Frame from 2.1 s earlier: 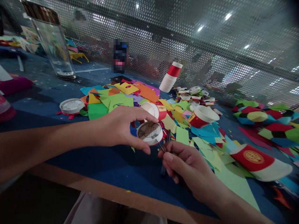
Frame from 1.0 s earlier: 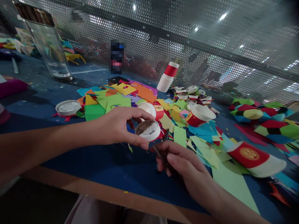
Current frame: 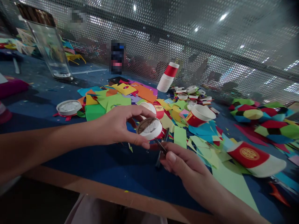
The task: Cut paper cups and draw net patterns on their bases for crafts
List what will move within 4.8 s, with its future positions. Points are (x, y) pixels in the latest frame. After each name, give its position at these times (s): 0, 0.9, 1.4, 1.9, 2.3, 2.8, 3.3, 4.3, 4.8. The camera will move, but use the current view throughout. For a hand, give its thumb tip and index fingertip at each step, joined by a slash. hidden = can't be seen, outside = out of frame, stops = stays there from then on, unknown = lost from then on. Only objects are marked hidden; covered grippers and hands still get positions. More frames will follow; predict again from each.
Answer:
small black thread snips: (165, 151) (165, 149) (164, 148) (162, 149) (164, 153) (162, 153) stops
left hand: (151, 149)/(157, 118) (151, 149)/(158, 120) (150, 150)/(157, 121) (148, 152)/(157, 121) (152, 149)/(155, 119) (153, 158)/(154, 123) (153, 154)/(156, 122) (153, 156)/(156, 122) (153, 157)/(157, 124)
right hand: (161, 147)/(149, 156) (162, 143)/(163, 165) (160, 145)/(164, 167) (160, 149)/(162, 169) (161, 151)/(161, 166) (160, 152)/(158, 168) (157, 150)/(158, 168) (156, 151)/(161, 171) (157, 152)/(158, 170)

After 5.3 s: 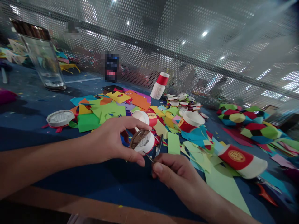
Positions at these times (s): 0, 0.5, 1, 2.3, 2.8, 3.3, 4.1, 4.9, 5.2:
white cut paper cup base: (143, 142) (143, 141) (144, 136) (142, 148) (141, 148) (141, 147) stops
small black thread snips: (153, 162) (155, 165) (163, 158) (160, 152) (157, 153) stops
left hand: (146, 165)/(150, 131) (148, 166)/(145, 133) (148, 150)/(149, 127) (136, 168)/(153, 140) (137, 169)/(151, 140) (139, 167)/(152, 140) (139, 169)/(153, 141) (136, 168)/(153, 139) (137, 166)/(153, 138)
right hand: (149, 162)/(153, 181) (151, 168)/(158, 180) (161, 158)/(158, 169) (155, 152)/(164, 168) (152, 156)/(162, 171) (154, 154)/(165, 171) (154, 153)/(167, 170) (154, 156)/(164, 171) (153, 155)/(161, 169)

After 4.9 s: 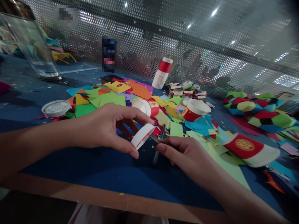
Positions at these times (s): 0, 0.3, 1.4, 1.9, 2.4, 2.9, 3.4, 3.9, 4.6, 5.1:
small black thread snips: (159, 142) (158, 143) (158, 143) (157, 143) (155, 146) (155, 148) (154, 147) (157, 147) stops
left hand: (136, 158)/(154, 127) (137, 156)/(154, 126) (136, 156)/(155, 127) (140, 158)/(156, 125) (140, 162)/(155, 125) (143, 160)/(153, 126) (141, 164)/(151, 125) (140, 167)/(152, 127) (138, 165)/(151, 124) (139, 165)/(150, 125)

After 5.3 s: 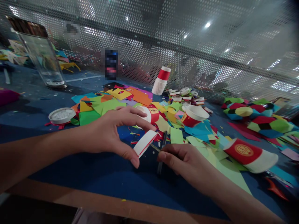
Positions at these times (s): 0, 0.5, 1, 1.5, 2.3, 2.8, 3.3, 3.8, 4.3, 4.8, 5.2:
white cut paper cup base: (145, 143) (146, 144) (146, 145) (146, 148) (145, 146) (144, 130) (156, 147) (155, 149) (156, 147) (155, 144) (156, 143)
small black thread snips: (159, 151) (160, 152) (162, 152) (158, 151) (158, 150) (172, 143) (181, 143) (186, 145) (180, 141) stops
left hand: (139, 168)/(153, 131) (140, 172)/(156, 133) (139, 173)/(157, 134) (139, 175)/(156, 136) (134, 171)/(155, 133) (145, 148)/(144, 118) (150, 165)/(164, 134) (148, 165)/(164, 133) (149, 162)/(154, 143) (146, 147)/(158, 137) (146, 148)/(158, 135)
right hand: (154, 154)/(163, 168) (155, 152)/(159, 168) (157, 151)/(160, 166) (155, 150)/(165, 166) (155, 149)/(168, 165) (165, 146)/(168, 152) (165, 145)/(165, 147) (169, 148)/(171, 152) (160, 143)/(163, 146) (163, 138)/(166, 150) (162, 138)/(166, 149)

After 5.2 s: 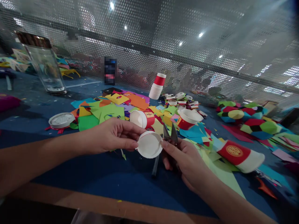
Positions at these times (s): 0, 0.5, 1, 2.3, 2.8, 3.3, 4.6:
white cut paper cup base: (150, 144) (152, 144) (154, 147) (142, 140) (142, 143) (143, 150) (143, 158)
small black thread snips: (171, 142) (171, 141) (174, 141) (161, 147) (161, 152) (164, 159) (161, 165)
left hand: (140, 149)/(152, 137) (143, 149)/(154, 133) (146, 148)/(152, 135) (147, 143)/(139, 140) (144, 144)/(137, 145) (138, 150)/(139, 149) (142, 157)/(137, 157)
right hand: (156, 140)/(160, 150) (157, 138)/(162, 153) (161, 138)/(164, 153) (155, 149)/(155, 154) (152, 153)/(151, 159) (152, 162)/(152, 162) (150, 173)/(152, 173)

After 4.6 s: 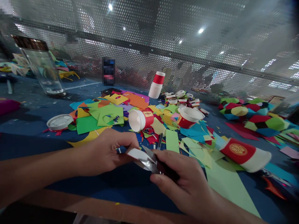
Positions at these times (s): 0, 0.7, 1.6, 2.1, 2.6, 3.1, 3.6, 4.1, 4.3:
white cut paper cup base: (141, 159) (141, 158) (137, 150) (137, 152) (138, 142) (150, 146) (145, 147) (136, 125) (136, 125)
small black thread snips: (160, 166) (162, 164) (172, 156) (170, 158) (175, 156) (172, 139) (165, 140) (163, 141) (159, 150)
left hand: (140, 158)/(135, 158) (142, 157)/(132, 157) (140, 151)/(133, 146) (138, 154)/(130, 148) (140, 146)/(132, 140) (140, 157)/(151, 132) (138, 161)/(142, 136) (137, 135)/(135, 116) (138, 136)/(134, 118)
right hand: (147, 175)/(150, 175) (149, 167)/(150, 176) (164, 155)/(161, 142) (159, 158)/(155, 148) (156, 160)/(157, 143) (155, 143)/(158, 144) (147, 144)/(151, 142) (153, 146)/(159, 143) (149, 154)/(152, 144)

